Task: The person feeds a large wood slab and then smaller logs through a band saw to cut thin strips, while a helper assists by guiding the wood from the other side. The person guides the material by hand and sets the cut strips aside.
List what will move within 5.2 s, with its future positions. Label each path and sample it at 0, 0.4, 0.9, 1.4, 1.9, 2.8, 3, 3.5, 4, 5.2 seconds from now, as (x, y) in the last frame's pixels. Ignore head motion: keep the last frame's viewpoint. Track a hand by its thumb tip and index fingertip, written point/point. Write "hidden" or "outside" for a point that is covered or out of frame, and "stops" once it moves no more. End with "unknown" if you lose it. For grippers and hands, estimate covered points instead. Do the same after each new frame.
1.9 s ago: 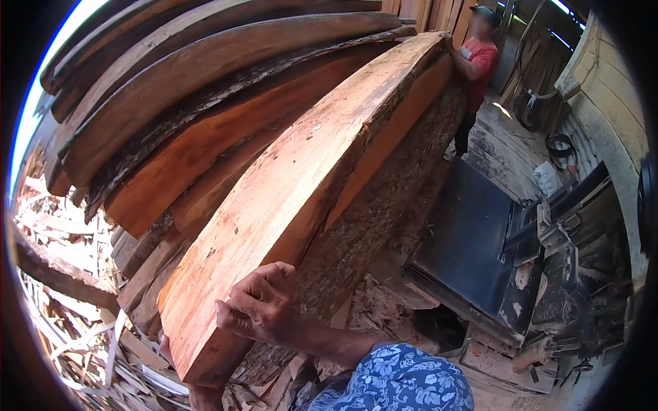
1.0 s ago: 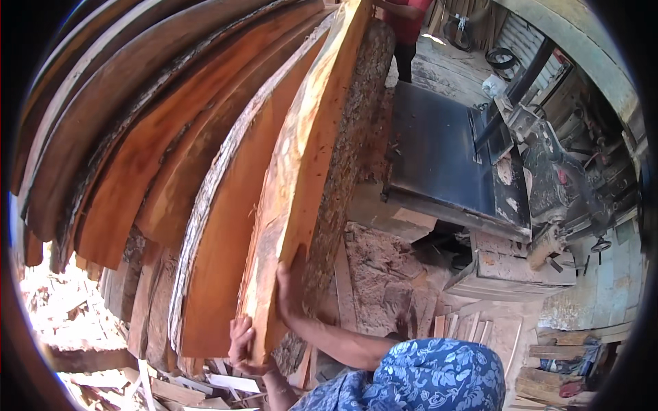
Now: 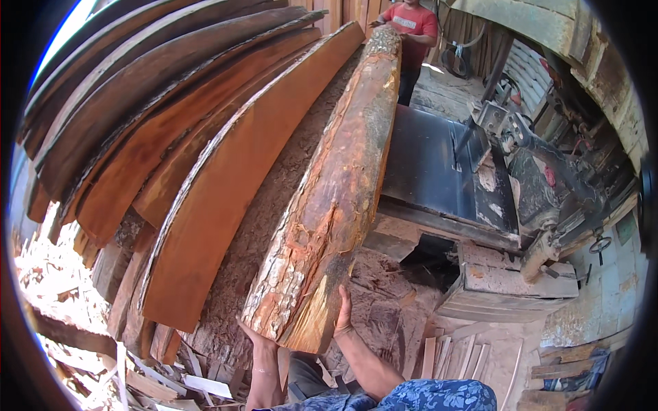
large bark-covered wood slab: (337, 175) (368, 187) (383, 204) (390, 215) (382, 211) (385, 228) (384, 224) (400, 169) (432, 96) (432, 96)
long blade tool with blue band: (549, 271) (549, 271) (549, 271) (549, 271) (541, 268) (532, 296) (529, 285) (520, 226) (486, 168) (551, 283)
left hand: (237, 315)/(262, 301) (300, 338)/(323, 313) (312, 349)/(335, 326) (313, 342)/(324, 325) (333, 354)/(316, 350) (357, 361)/(323, 355) (360, 357)/(338, 344) (375, 255)/(366, 251) (365, 290)/(365, 287) (379, 386)/(373, 383)
right hand: (342, 288)/(332, 280) (393, 296)/(379, 297) (407, 315)/(392, 320) (497, 291)/(498, 286) (537, 275)/(537, 274) (517, 325)/(520, 323) (514, 322)/(519, 317) (508, 281)/(516, 271) (478, 178)/(474, 184) (544, 288)/(549, 287)

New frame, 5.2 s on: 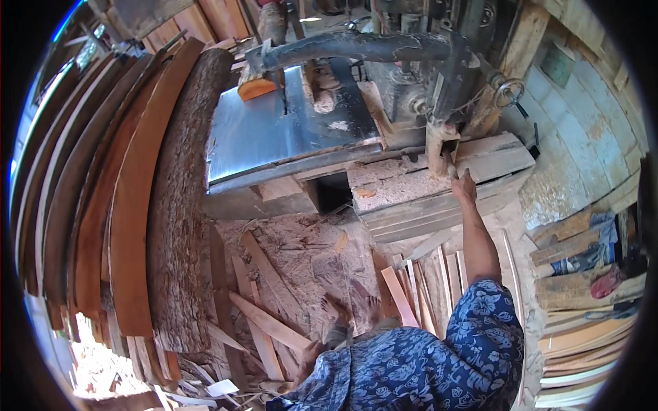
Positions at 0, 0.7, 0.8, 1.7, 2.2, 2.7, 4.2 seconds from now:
large bark-covered wood slab: (263, 57) (263, 57) (263, 57) (263, 57) (263, 57) (263, 57) (249, 320)
long blade tool with blue band: (452, 169) (444, 153) stops
left hand: (316, 339)/(317, 337) (301, 333)/(303, 331) (294, 342)/(296, 341) (261, 262)/(265, 264) (267, 259)/(271, 263) (230, 236)/(237, 237) (259, 375)/(271, 373)
right hand: (453, 176)/(464, 173) (395, 328)/(397, 327) (387, 320)/(388, 321) (332, 45)/(334, 34) (329, 51)/(331, 40) (308, 188)/(316, 185) (331, 367)/(339, 358)

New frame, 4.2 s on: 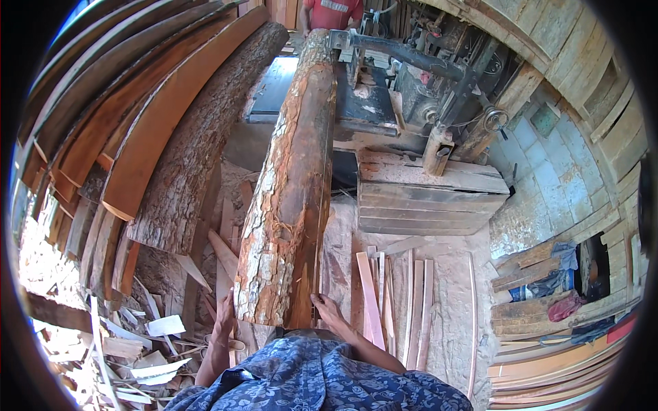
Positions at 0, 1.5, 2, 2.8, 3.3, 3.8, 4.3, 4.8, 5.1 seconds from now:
large bark-covered wood slab: (296, 170) outside outside (292, 329) (276, 176) (268, 157) stops
thin wood offcut strip: hidden (319, 370) (315, 399) (378, 299) (352, 298) (360, 309) (307, 338) hidden hidden
left hand: (231, 290)/(242, 295) outside outside (239, 381)/(259, 380) (199, 242)/(225, 247) (359, 311)/(383, 318) outside unknown
right hand: (312, 294)/(317, 295) outside outside outside unknown

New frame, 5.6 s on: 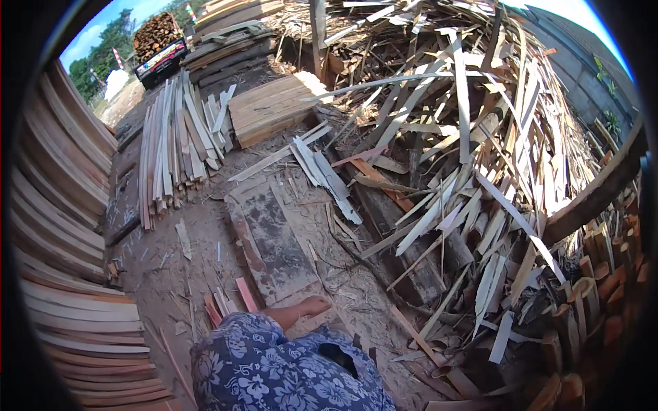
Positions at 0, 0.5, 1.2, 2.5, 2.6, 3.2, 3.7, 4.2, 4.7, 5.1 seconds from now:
left hand: (329, 306)/(327, 307) (449, 320)/(445, 317) outside unknown

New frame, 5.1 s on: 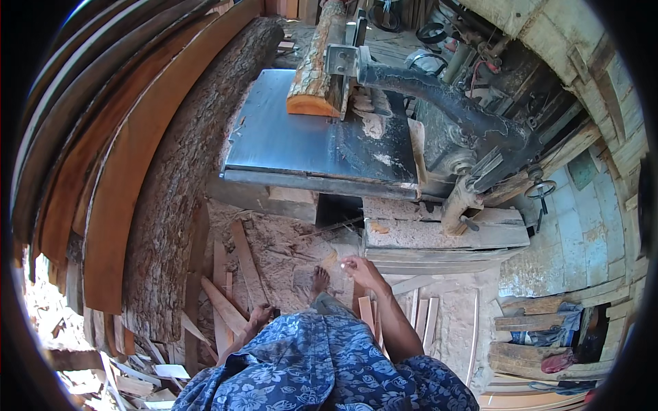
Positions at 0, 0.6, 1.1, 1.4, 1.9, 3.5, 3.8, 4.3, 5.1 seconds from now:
large bark-covered wood slab: (319, 64) (319, 64) (319, 64) (319, 64) (319, 64) (283, 326) (276, 376) outside outside
narrow bark-edged wood plank: hidden hidden hidden hidden hidden (320, 269) (316, 296) (311, 337) (323, 396)
left hand: (276, 306)/(274, 307) (272, 271)/(272, 274) (271, 260)/(273, 263) (262, 232)/(263, 235) (249, 203)/(254, 212) (233, 359)/(239, 354) (236, 382)/(241, 380) (237, 410)/(240, 403) outside
right hand: (345, 267)/(345, 261) (456, 96)/(473, 89) (457, 95)/(474, 89) (456, 94)/(474, 89) (449, 109)/(467, 97) (310, 386)/(321, 365) (309, 406)/(318, 386) outside outside

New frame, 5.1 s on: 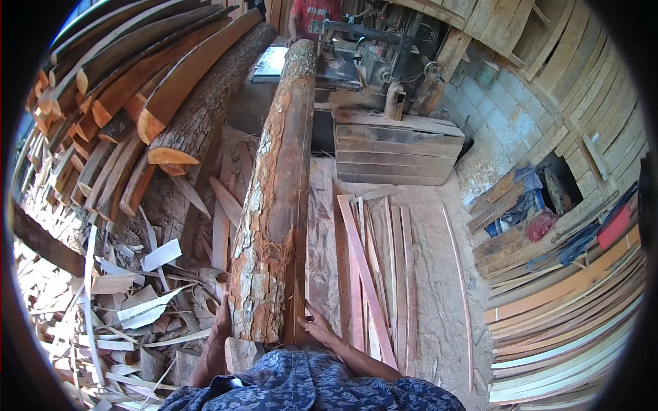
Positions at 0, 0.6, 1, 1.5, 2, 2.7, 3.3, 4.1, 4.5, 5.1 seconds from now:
large bark-covered wood slab: (276, 190) (258, 217) (235, 277) (248, 277) (241, 198) (235, 116) (237, 115) (229, 115) stops
narrow bark-edged wood plank: (301, 200) (286, 230) (266, 295) (279, 295) (268, 208) (272, 96) (298, 34) stops
left hand: (216, 300)/(228, 298) (214, 345)/(230, 341) (201, 398)/(214, 390) (222, 399)/(239, 394) (202, 303)/(221, 303) (195, 145)/(207, 152) (187, 133)/(199, 147) (253, 222)/(252, 233) (260, 149)/(259, 159) (261, 86)/(257, 87)
right hand: (290, 319)/(297, 299) (286, 368)/(295, 347) outside/(286, 397) outside/(304, 397) (276, 321)/(283, 301) (258, 134)/(271, 121) (303, 269)/(311, 275) (354, 189)/(355, 188) (323, 180)/(323, 180) (324, 51)/(325, 49)

